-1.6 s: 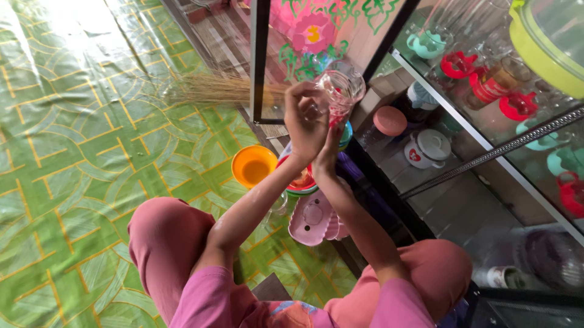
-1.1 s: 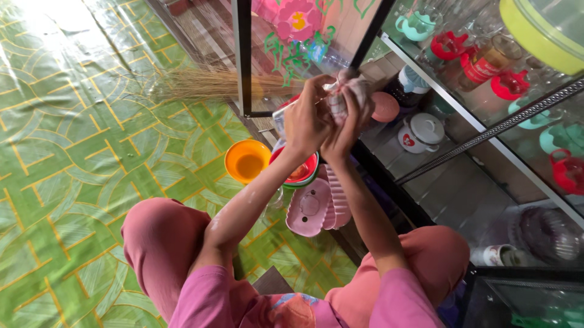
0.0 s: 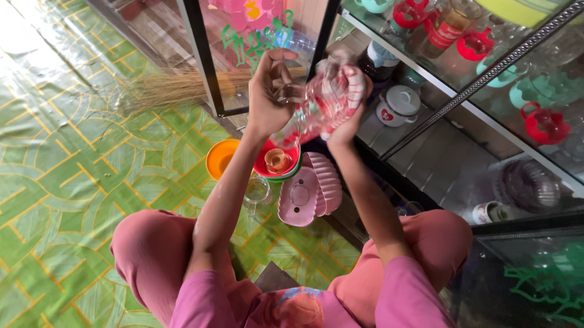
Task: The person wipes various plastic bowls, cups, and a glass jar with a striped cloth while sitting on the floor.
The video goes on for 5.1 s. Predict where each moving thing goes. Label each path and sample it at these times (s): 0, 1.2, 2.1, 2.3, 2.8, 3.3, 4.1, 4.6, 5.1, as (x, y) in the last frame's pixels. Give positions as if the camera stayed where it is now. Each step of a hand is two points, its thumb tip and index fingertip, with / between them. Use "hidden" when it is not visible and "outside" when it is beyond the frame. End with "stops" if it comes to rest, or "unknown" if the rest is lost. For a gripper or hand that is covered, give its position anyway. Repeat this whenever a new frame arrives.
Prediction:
clear glass jug with red dots: (318, 106) (367, 110) (428, 107) (432, 135) (393, 164) (374, 179) (377, 176) (376, 153) (378, 139)
red and white striped cloth: (349, 84) (391, 110) (448, 131) (458, 132) (408, 163) (374, 198) (351, 213) stops
left hand: (292, 100)/(291, 59) (336, 92)/(316, 76) (419, 120)/(409, 108) (418, 140)/(414, 123) (385, 145)/(383, 129) (374, 166)/(371, 153) (370, 164)/(371, 149) (358, 143)/(352, 130) (347, 148)/(351, 122)
right hand: (361, 94)/(354, 72) (405, 123)/(394, 110) (404, 151)/(440, 137) (448, 155)/(469, 133) (416, 170)/(426, 158) (389, 188)/(390, 178) (371, 194)/(388, 169) (356, 165)/(390, 149) (357, 145)/(393, 136)

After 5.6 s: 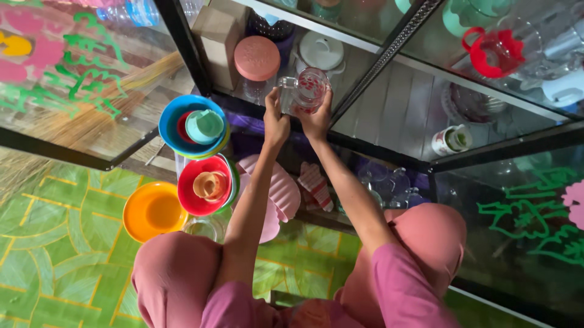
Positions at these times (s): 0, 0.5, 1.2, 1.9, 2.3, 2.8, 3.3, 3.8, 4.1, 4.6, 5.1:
mint green plastic cup holder: (204, 127) (204, 127) (204, 127) (204, 127) (204, 127) (204, 127) (204, 127) (182, 127) (183, 127) (185, 124) (179, 134)
red plastic jug lid: (184, 128) (184, 128) (184, 128) (184, 128) (184, 128) (184, 128) (184, 128) (184, 128) (164, 124) (159, 114) (139, 123)
left hand: (285, 116)/(277, 89) (283, 115)/(280, 82) (287, 112)/(280, 80) (277, 119)/(269, 84) (263, 128)/(255, 92) (220, 135)/(200, 93) (173, 151)/(150, 121) (170, 146)/(160, 135) (168, 146)/(159, 138) (151, 141)/(134, 117) (148, 144)/(118, 129)
right hand: (292, 106)/(320, 84) (292, 98)/(326, 76) (294, 98)/(328, 80) (286, 105)/(323, 81) (280, 117)/(317, 88) (211, 135)/(237, 93) (178, 149)/(174, 107) (181, 144)/(164, 117) (179, 141)/(167, 116) (171, 138)/(175, 111) (167, 149)/(168, 122)

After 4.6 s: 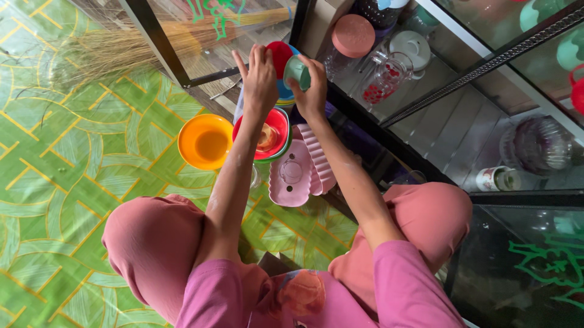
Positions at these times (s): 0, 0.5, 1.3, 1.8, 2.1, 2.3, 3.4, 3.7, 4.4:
red and white striped cloth: (362, 170) (362, 170) (362, 170) (362, 170) (362, 170) (362, 170) (375, 164) (439, 143) (553, 123)
mint green plastic cup holder: (297, 73) (287, 79) (287, 75) (303, 80) (315, 83) stops
red plastic jug lid: (278, 57) (263, 58) (267, 56) (298, 54) (348, 99) (361, 121) (375, 134) (396, 107) (471, 99)
left hand: (266, 75)/(265, 50) (265, 76)/(252, 54) (273, 76)/(259, 54) (304, 74)/(292, 53) (347, 113)/(342, 99) (362, 134)/(356, 121) (377, 142)/(371, 133) (397, 112)/(393, 111) (471, 120)/(492, 102)
right hand: (286, 78)/(301, 56) (277, 86)/(289, 64) (276, 86)/(281, 64) (304, 83)/(316, 58) (356, 109)/(362, 96) (367, 130)/(373, 121) (368, 159)/(371, 157) (427, 145)/(452, 135) (485, 135)/(512, 116)

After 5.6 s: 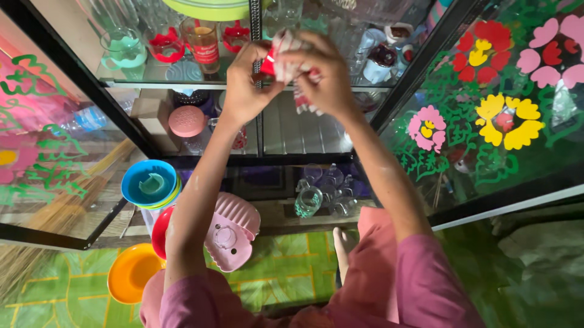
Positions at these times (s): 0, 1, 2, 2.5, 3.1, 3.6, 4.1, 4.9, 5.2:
red and white striped cloth: (297, 66) (300, 30) (285, 55) (297, 49) (293, 20) (283, 41) (299, 56) (281, 39) (278, 33)
red plastic jug lid: (271, 62) (267, 27) (263, 41) (262, 49) (269, 55) (265, 59) (265, 51) (266, 54) (266, 57)
left hand: (282, 81)/(272, 57) (268, 59)/(255, 19) (270, 71)/(247, 18) (270, 53)/(262, 36) (278, 74)/(269, 32) (270, 77)/(255, 30) (268, 66)/(254, 30) (278, 59)/(258, 35) (276, 58)/(260, 37)
right hand: (294, 67)/(282, 56) (312, 43)/(304, 11) (298, 43)/(294, 26) (290, 46)/(283, 26) (293, 55)/(279, 36) (283, 56)/(274, 36) (302, 46)/(305, 28) (288, 46)/(278, 32) (283, 52)/(278, 40)

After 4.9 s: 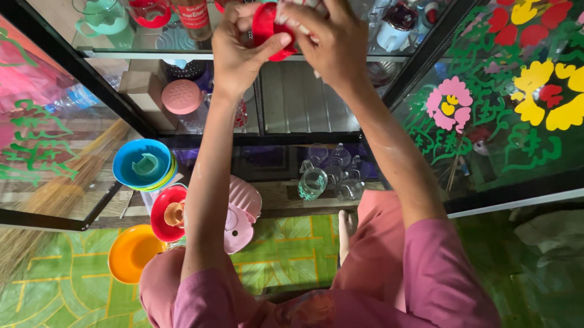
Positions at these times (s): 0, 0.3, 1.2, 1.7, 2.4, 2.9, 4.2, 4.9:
red and white striped cloth: (301, 16) (300, 13) (303, 11) (326, 14) (306, 33) (298, 52) (292, 48) (296, 60)
red plastic jug lid: (272, 32) (272, 35) (271, 26) (268, 12) (253, 12) (259, 10) (259, 32) (261, 23)
left hand: (286, 37)/(264, 8) (283, 36)/(266, 12) (282, 34)/(261, 4) (256, 17)/outside (260, 12)/(256, 1) (247, 8)/outside (231, 5)/(261, 26) (254, 26)/(249, 4)
right hand: (298, 23)/(287, 6) (292, 29)/(287, 15) (297, 33)/(293, 20) outside (309, 32)/(306, 21) (290, 50)/(287, 35) (289, 64)/(277, 47) (290, 50)/(295, 17)

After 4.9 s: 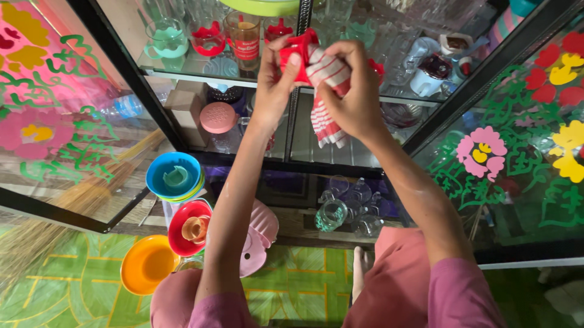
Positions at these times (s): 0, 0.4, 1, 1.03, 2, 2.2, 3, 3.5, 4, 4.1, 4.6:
red and white striped cloth: (328, 91) (321, 87) (325, 87) (326, 87) (316, 110) (317, 95) (306, 125) (293, 143) (298, 137) stops
red plastic jug lid: (299, 56) (290, 59) (298, 87) (299, 86) (287, 84) (289, 97) (279, 121) (272, 120) (273, 120) (272, 116) (277, 129)
left hand: (293, 59)/(290, 39) (280, 61)/(279, 40) (286, 71)/(295, 70) (284, 71)/(293, 69) (267, 79)/(276, 59) (274, 92)/(281, 73) (270, 122)/(271, 101) (263, 110)/(270, 104) (269, 120)/(267, 99) (268, 122)/(264, 99) (278, 139)/(271, 110)
right hand: (324, 81)/(333, 54) (313, 92)/(311, 70) (315, 79)/(312, 58) (316, 78)/(314, 57) (305, 108)/(300, 97) (310, 101)/(311, 73) (307, 130)/(304, 112) (288, 145)/(289, 130) (297, 133)/(299, 117) (293, 136)/(294, 120) (299, 129)/(302, 113)

